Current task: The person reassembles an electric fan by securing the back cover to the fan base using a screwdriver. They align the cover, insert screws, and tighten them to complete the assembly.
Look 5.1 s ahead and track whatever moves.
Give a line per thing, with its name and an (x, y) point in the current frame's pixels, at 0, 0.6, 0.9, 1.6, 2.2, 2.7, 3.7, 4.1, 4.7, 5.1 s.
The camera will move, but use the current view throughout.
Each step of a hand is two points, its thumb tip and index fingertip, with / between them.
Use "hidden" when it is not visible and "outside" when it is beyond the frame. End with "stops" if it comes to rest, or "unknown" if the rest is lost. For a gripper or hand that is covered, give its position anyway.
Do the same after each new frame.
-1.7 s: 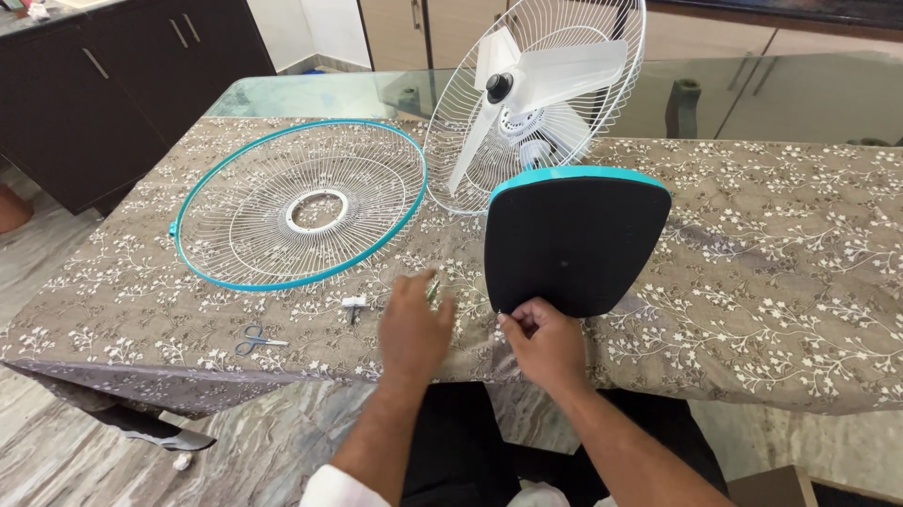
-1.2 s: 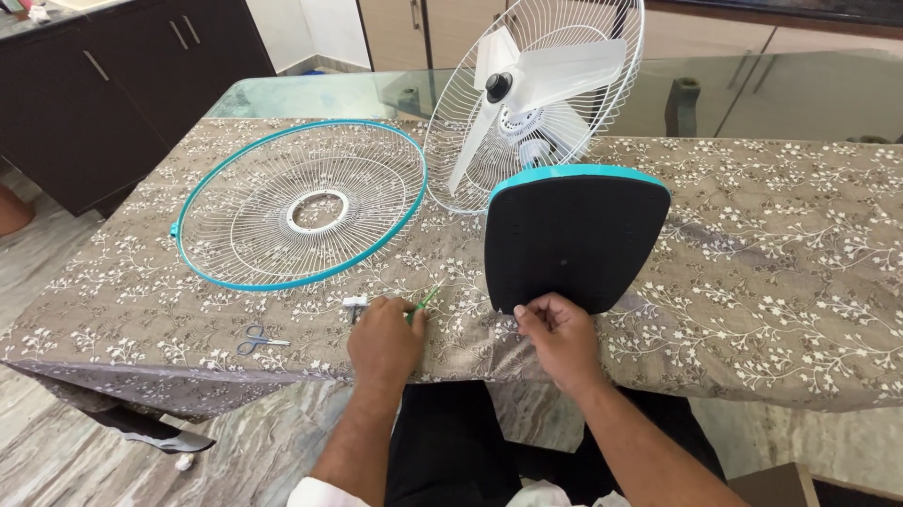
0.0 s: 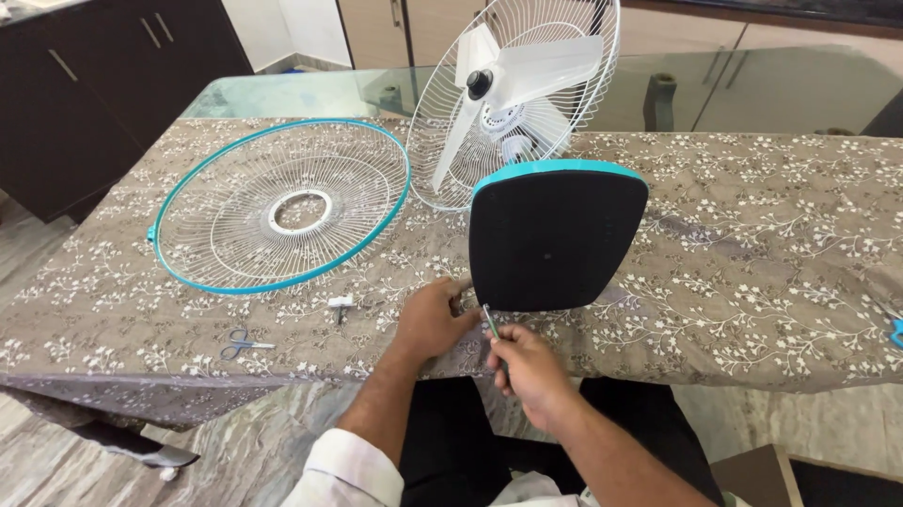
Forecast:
left hand: (479, 317)/(475, 281) (486, 317)/(474, 286) (483, 317)/(473, 289) (483, 313)/(474, 284) (482, 311)/(473, 286) (480, 312)/(476, 281) (481, 315)/(473, 286) (481, 314)/(466, 302) (480, 313)/(473, 284) (481, 311)/(468, 301)

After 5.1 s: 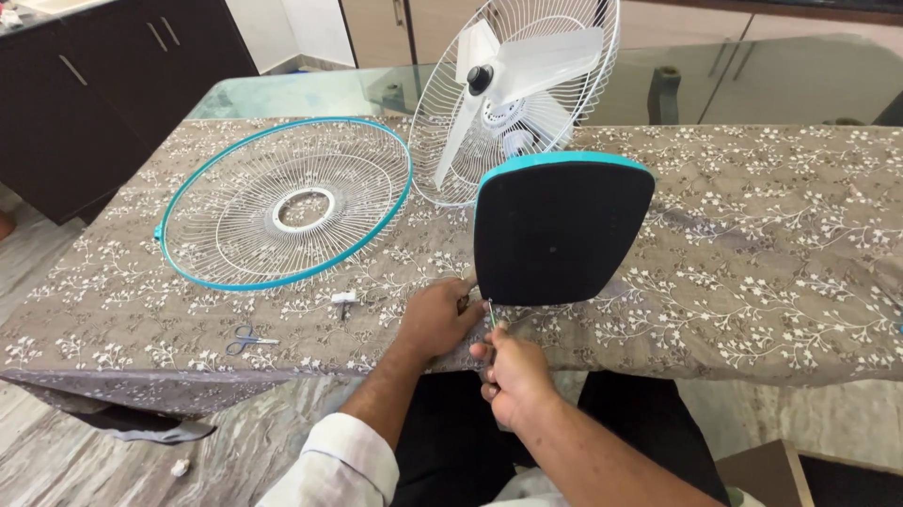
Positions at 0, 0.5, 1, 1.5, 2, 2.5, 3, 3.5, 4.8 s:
green screwdriver: (495, 331) (494, 332) (495, 337) (535, 305) (569, 303) (620, 282) (665, 207) (676, 192) (666, 184)
small silver screw: hidden hidden hidden hidden (536, 302) (581, 251) (631, 193) (644, 188) hidden
left hand: (486, 305)/(473, 296) (484, 308)/(471, 299) (454, 290)/(464, 254) (470, 289)/(467, 284) (536, 293)/(538, 307) (517, 277)/(498, 283) (511, 272)/(465, 214) (501, 302)/(481, 253) (486, 299)/(483, 269)
right hand: (499, 324)/(487, 338) (503, 328)/(489, 340) (493, 318)/(492, 343) (514, 314)/(501, 311) (538, 304)/(532, 297) (592, 268)/(587, 270) (634, 196)/(630, 200) (645, 183)/(646, 191) (643, 183)/(634, 176)

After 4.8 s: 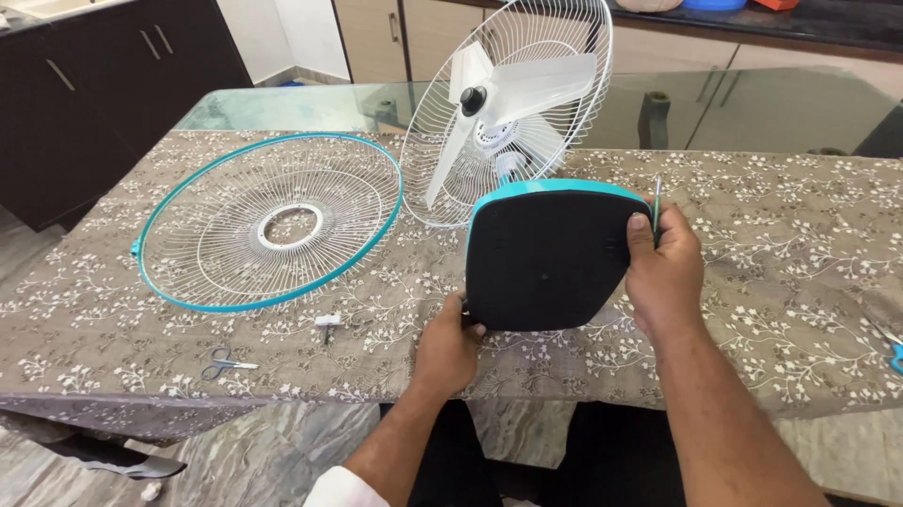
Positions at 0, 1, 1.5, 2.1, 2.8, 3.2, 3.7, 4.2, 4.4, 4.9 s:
green screwdriver: (656, 214) (627, 324) (625, 327) (625, 329) (621, 327) (628, 325) (589, 364) (658, 371) (694, 374) (694, 374)
left hand: (474, 324)/(472, 293) (455, 326)/(450, 296) (349, 332)/(357, 319) (355, 322)/(357, 315) (350, 328)/(347, 322) (353, 330)/(356, 319) (475, 341)/(472, 344) (541, 366)/(531, 359) (546, 373)/(535, 367) (538, 375)/(528, 369)
right hand: (633, 212)/(624, 205) (612, 308)/(610, 325) (605, 307)/(607, 338) (609, 309)/(610, 342) (605, 309)/(612, 343) (608, 309)/(614, 342) (564, 342)/(566, 352) (607, 343)/(634, 303) (618, 344)/(644, 313) (547, 397)/(553, 383)

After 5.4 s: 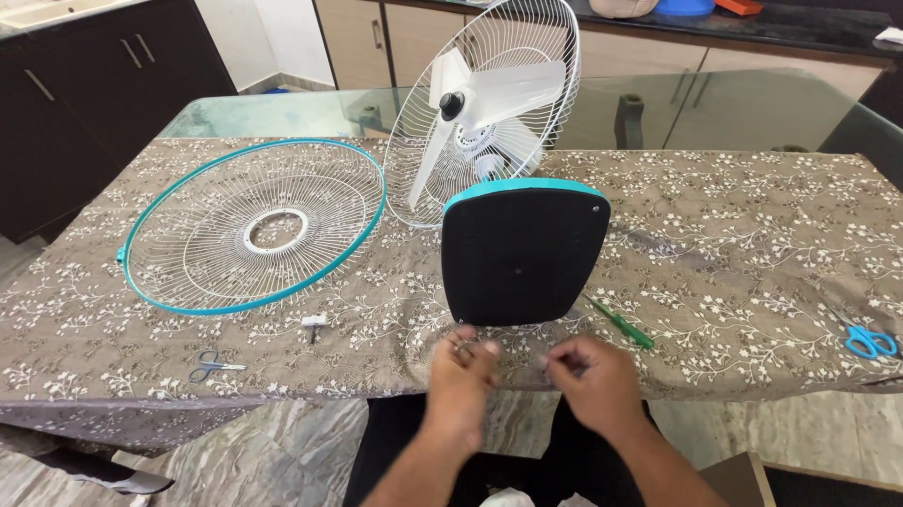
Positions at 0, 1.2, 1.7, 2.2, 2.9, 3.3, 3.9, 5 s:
small silver screw: (545, 361) (560, 320) (561, 321) (560, 319) hidden hidden hidden hidden
small silver screw: hidden (450, 310) (449, 312) (421, 290) (446, 226) (450, 224) (459, 218) (453, 223)
left hand: (494, 345)/(480, 334) (453, 310)/(438, 282) (453, 311)/(444, 289) (426, 286)/(428, 284) (464, 226)/(450, 220) (471, 221)/(444, 221) (469, 210)/(464, 202) (470, 293)/(454, 272)
right hand: (546, 362)/(550, 360) (563, 326)/(570, 285) (561, 322)/(556, 292) (558, 323)/(560, 292) (558, 324)/(562, 295) (554, 321)/(557, 295) (559, 322)/(557, 292) (561, 319)/(560, 286)

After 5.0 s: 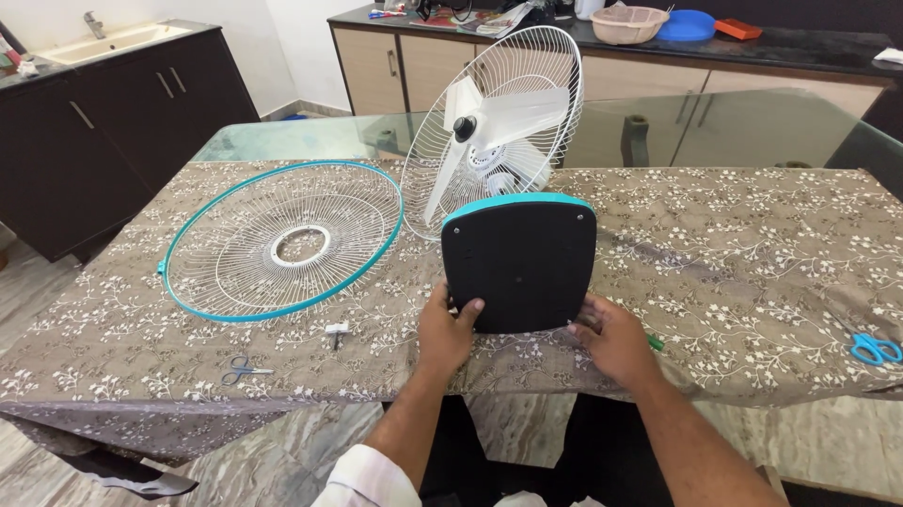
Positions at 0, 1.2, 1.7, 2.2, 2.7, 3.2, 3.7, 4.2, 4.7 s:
green screwdriver: (653, 341) (615, 335) (490, 357) (494, 357) (488, 355) (485, 354) (488, 360) (483, 351) (483, 351)
left hand: (481, 301)/(466, 281) (477, 336)/(476, 285) (469, 333)/(473, 301) stops
right hand: (569, 326)/(568, 295) (613, 340)/(623, 349) (486, 364)/(497, 350) (492, 366)/(501, 353) (491, 358)/(484, 363) (482, 353)/(484, 364) (496, 352)/(478, 369) stops

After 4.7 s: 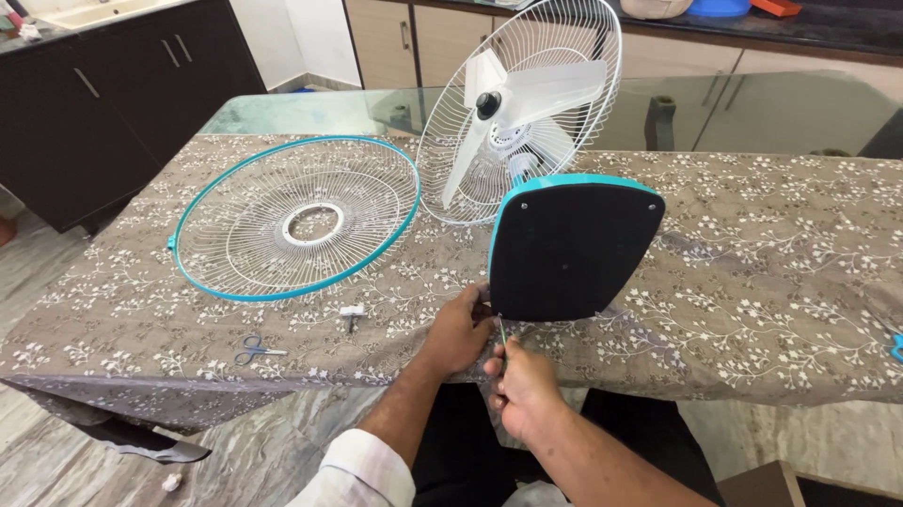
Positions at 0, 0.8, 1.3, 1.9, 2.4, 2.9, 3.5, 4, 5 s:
green screwdriver: (504, 341) (519, 338) (627, 314) (629, 298) (625, 295) (624, 294) (622, 300) (619, 302) (621, 344)
left hand: (494, 322)/(493, 292) (494, 324)/(497, 283) (508, 329)/(490, 326) (499, 318)/(487, 322) (496, 318)/(487, 326) (496, 326)/(485, 326) (498, 319)/(487, 275) (495, 316)/(482, 287) (495, 311)/(487, 277)
right hand: (511, 341)/(497, 354) (516, 343)/(523, 334) (597, 299)/(623, 300) (586, 300)/(612, 301) (586, 301)/(613, 304) (587, 304)/(612, 303) (592, 316)/(606, 299) (595, 315)/(611, 306) (616, 353)/(619, 344)

